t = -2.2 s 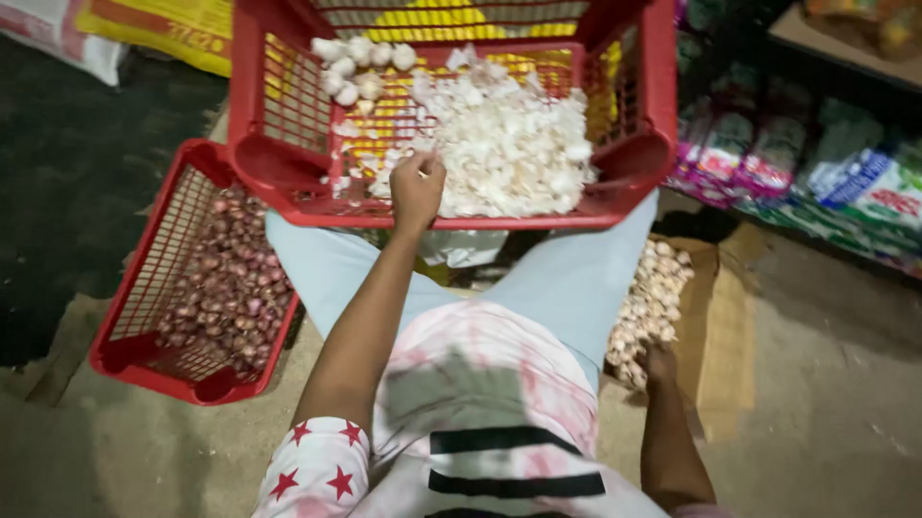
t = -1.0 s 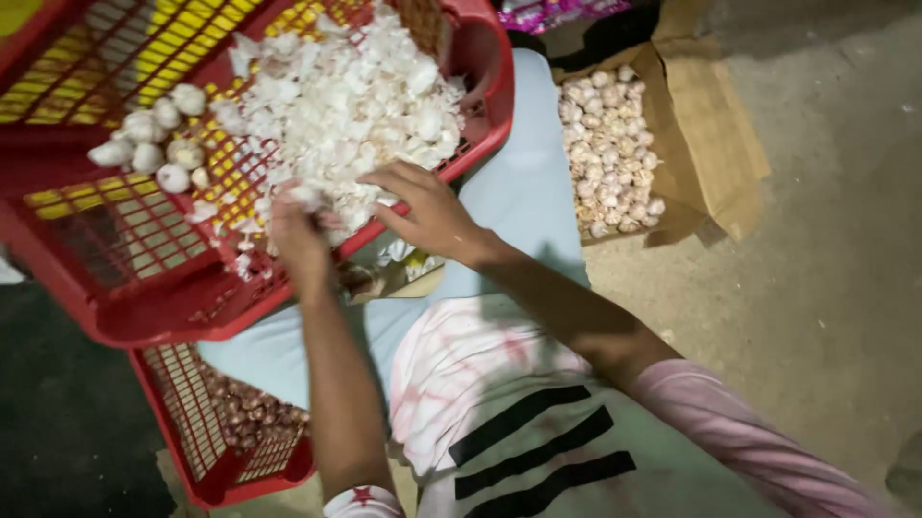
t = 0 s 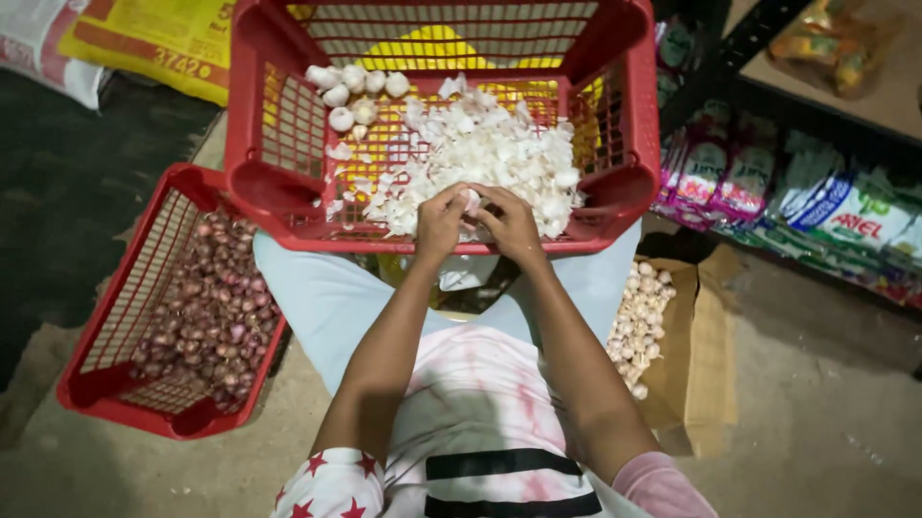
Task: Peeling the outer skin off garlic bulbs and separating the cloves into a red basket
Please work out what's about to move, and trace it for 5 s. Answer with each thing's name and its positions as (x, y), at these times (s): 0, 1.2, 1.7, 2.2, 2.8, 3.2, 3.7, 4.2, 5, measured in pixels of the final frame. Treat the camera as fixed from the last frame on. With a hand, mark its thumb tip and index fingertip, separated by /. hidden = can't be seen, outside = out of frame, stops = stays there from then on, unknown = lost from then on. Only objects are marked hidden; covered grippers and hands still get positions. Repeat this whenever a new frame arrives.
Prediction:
white garlic bulb: (471, 203) (486, 201) (481, 203) (477, 212) (475, 207) (478, 214) (485, 207) (480, 209) (495, 199)
left hand: (467, 196)/(475, 185) (483, 208)/(480, 207) (470, 206)/(471, 218) (467, 204)/(470, 217) (472, 197)/(470, 214) (467, 202)/(467, 217) (480, 207)/(478, 183) (478, 204)/(473, 204) (464, 203)/(462, 182)
right hand: (469, 212)/(468, 183) (494, 194)/(487, 182) (486, 202)/(480, 188) (472, 220)/(480, 196) (474, 221)/(479, 185) (474, 228)/(481, 201) (484, 218)/(494, 189) (475, 227)/(482, 186) (494, 213)/(503, 177)

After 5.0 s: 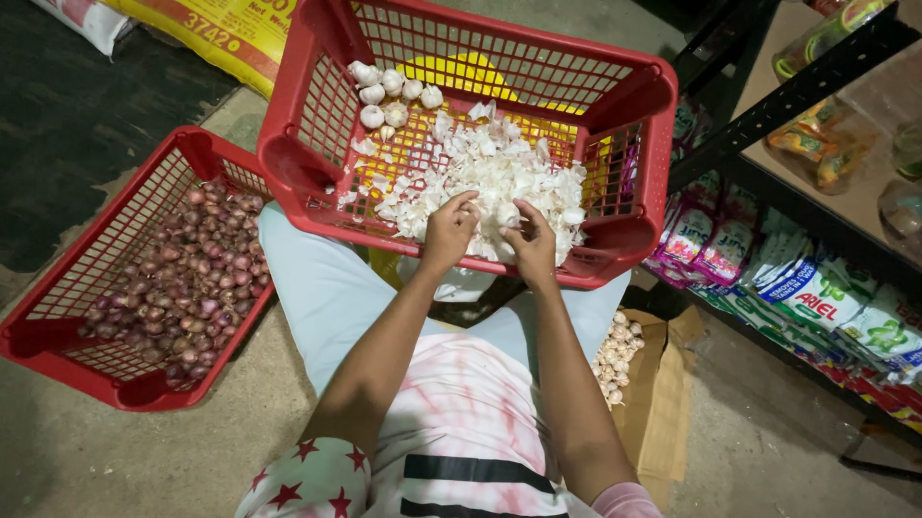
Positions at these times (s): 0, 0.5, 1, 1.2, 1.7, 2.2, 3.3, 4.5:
white garlic bulb: (507, 217) (492, 220) stops
left hand: (476, 217)/(477, 196) (488, 218)/(495, 208) (493, 224)/(497, 214) (493, 223)/(498, 215) (492, 223)/(498, 211) (504, 242)/(505, 207) (487, 240)/(500, 210) (497, 241)/(496, 209)
right hand: (500, 231)/(515, 200) (485, 239)/(500, 206) (497, 229)/(503, 208) (498, 229)/(503, 208) (507, 220)/(504, 215) (503, 227)/(511, 217) (500, 219)/(498, 210) (522, 215)/(517, 215)

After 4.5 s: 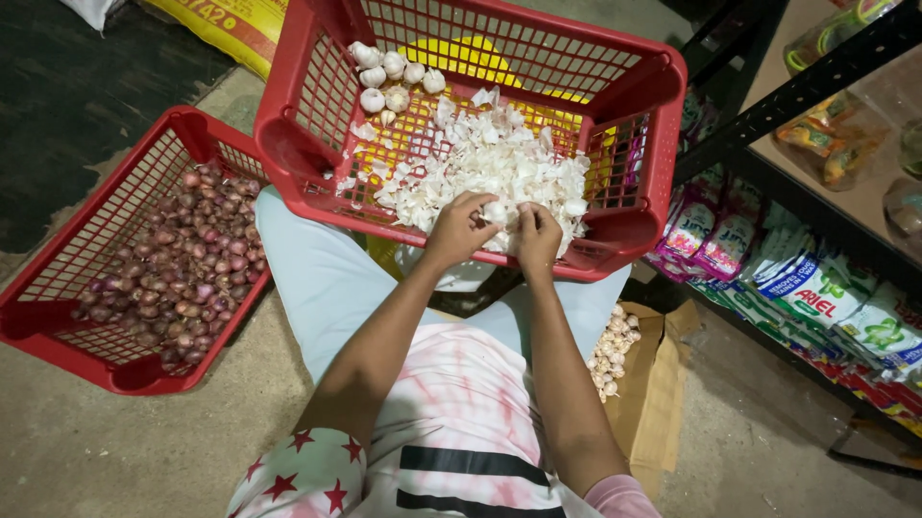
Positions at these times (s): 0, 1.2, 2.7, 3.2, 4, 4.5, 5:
right hand: (525, 206)/(519, 205) (501, 214)/(504, 203) (497, 218)/(508, 195) (504, 216)/(506, 210) (501, 220)/(504, 205) (499, 218)/(501, 197) (503, 218)/(515, 195)

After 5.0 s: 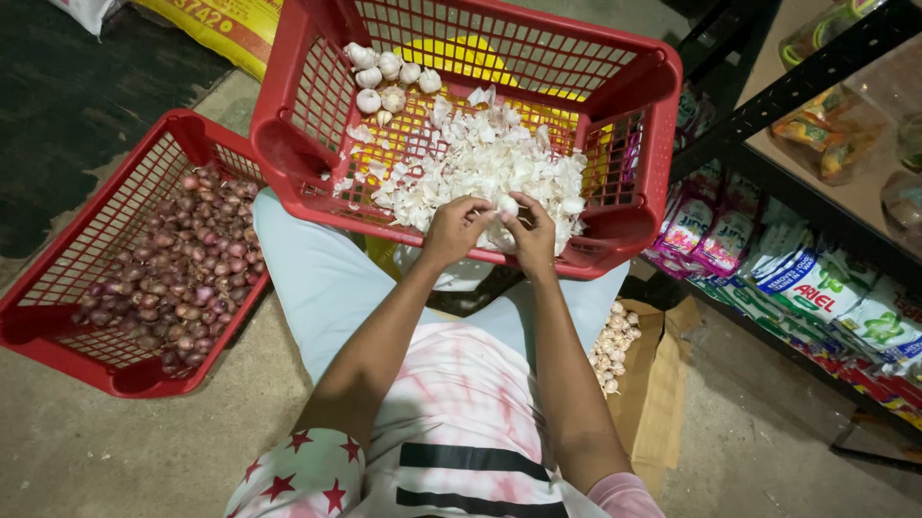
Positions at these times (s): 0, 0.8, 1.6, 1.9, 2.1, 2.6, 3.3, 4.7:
left hand: (494, 213)/(494, 205) (501, 225)/(493, 201) (497, 228)/(495, 202) (499, 224)/(493, 210) (495, 217)/(490, 210) (483, 208)/(475, 224) (479, 201)/(473, 221) (488, 211)/(492, 213)
right hand: (501, 217)/(512, 193) (514, 207)/(512, 193) (502, 213)/(500, 198) (503, 212)/(501, 194) (502, 213)/(502, 192) (497, 218)/(494, 200) (488, 225)/(495, 197) (499, 221)/(509, 194)

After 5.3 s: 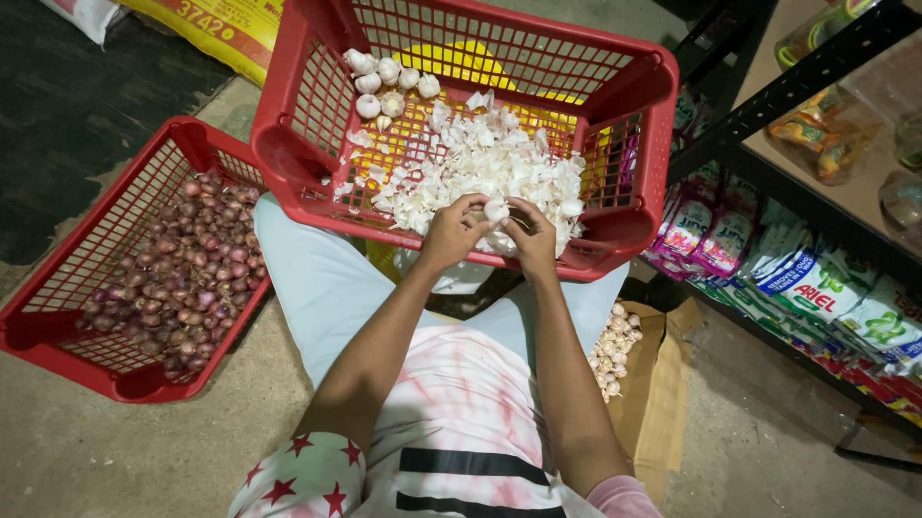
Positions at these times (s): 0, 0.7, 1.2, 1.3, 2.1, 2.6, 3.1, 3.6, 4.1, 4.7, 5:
white garlic bulb: (496, 210) (498, 215) (496, 216) (496, 215) (538, 465) (572, 400) hidden hidden hidden hidden hidden
white garlic bulb: (367, 107) (367, 107) (367, 107) (367, 107) (367, 107) (367, 107) (367, 107) (367, 107) (368, 106) (449, 197) (486, 221)
left hand: (490, 228)/(489, 201) (486, 225)/(490, 209) (465, 205)/(475, 206) (467, 202)/(479, 206) (466, 203)/(472, 206) (472, 206)/(478, 209) (468, 202)/(474, 206) (388, 143)/(399, 138) (363, 122)/(366, 95) (448, 210)/(450, 185) (479, 232)/(494, 202)
right hand: (501, 222)/(508, 200) (497, 227)/(502, 202) (500, 227)/(504, 201) (501, 224)/(505, 200) (551, 468)/(547, 452) (568, 401)/(564, 404) (522, 454)/(526, 443) (539, 433)/(536, 439) (568, 405)/(565, 406) (558, 266)/(566, 256) (492, 219)/(491, 199)

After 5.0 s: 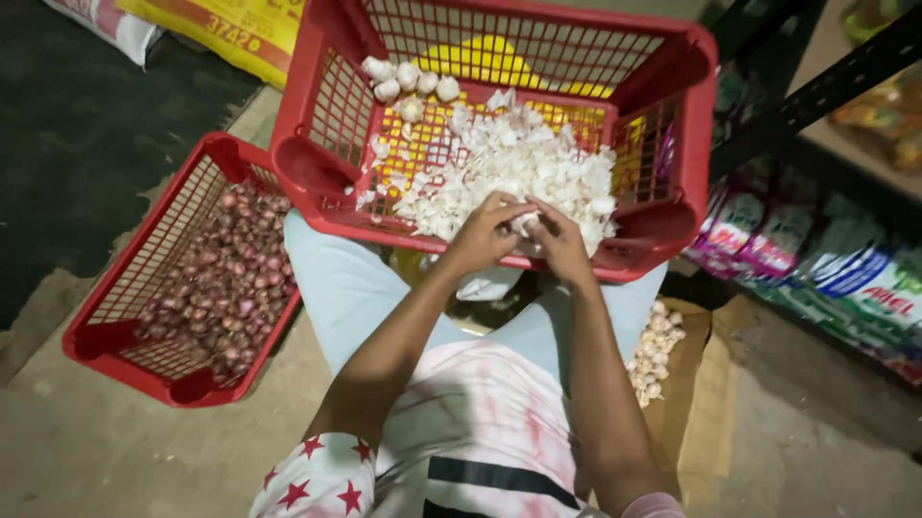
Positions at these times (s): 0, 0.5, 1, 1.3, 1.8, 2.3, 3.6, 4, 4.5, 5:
left hand: (518, 235)/(533, 204) (534, 243)/(516, 236) (518, 235)/(511, 241) (514, 233)/(510, 244) (513, 232)/(508, 198) (522, 244)/(521, 210) (510, 236)/(519, 206) (510, 232)/(513, 202) (522, 244)/(521, 216) (510, 229)/(514, 205)

